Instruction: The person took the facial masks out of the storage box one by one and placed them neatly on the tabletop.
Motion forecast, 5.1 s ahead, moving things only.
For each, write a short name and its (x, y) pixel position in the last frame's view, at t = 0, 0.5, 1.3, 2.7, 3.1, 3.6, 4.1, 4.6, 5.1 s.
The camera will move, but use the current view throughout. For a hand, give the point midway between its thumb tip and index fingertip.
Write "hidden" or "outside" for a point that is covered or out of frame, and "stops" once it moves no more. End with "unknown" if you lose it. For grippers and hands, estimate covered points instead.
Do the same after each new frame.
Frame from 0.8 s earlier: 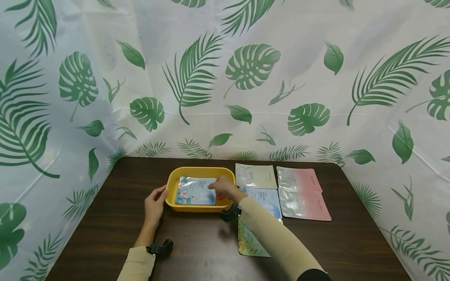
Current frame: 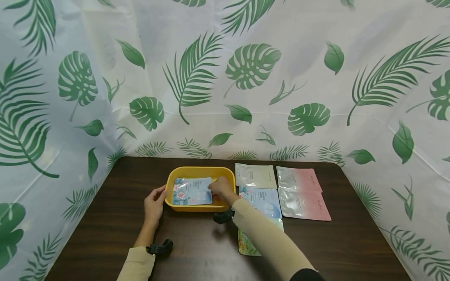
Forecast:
blue floral facial mask packet: (193, 191) (192, 191) (192, 190) (200, 183) (206, 180) (214, 178) (224, 180) (236, 181) (251, 187)
right hand: (217, 188) (214, 189) (215, 188) (223, 179) (230, 177) (238, 176) (249, 178) (261, 179) (277, 186)

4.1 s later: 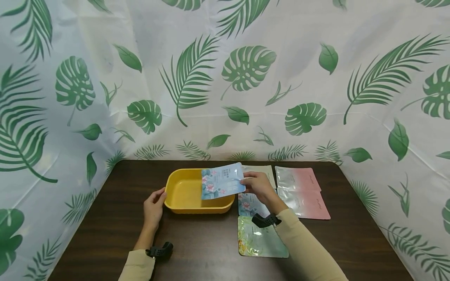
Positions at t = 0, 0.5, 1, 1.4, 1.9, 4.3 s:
blue floral facial mask packet: (223, 181) (234, 182) (249, 187) (262, 196) (278, 205) (310, 234)
right hand: (248, 179) (260, 180) (275, 186) (288, 195) (304, 206) (336, 237)

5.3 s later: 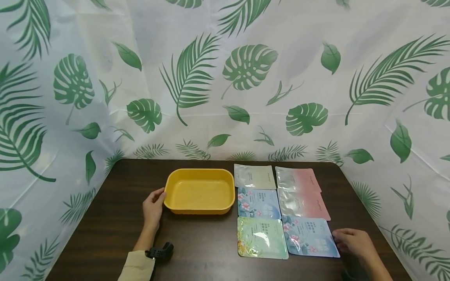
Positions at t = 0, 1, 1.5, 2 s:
left hand: (173, 189) (173, 188) (167, 181) (172, 171)
right hand: (340, 233) (319, 199) (305, 186) (295, 178)

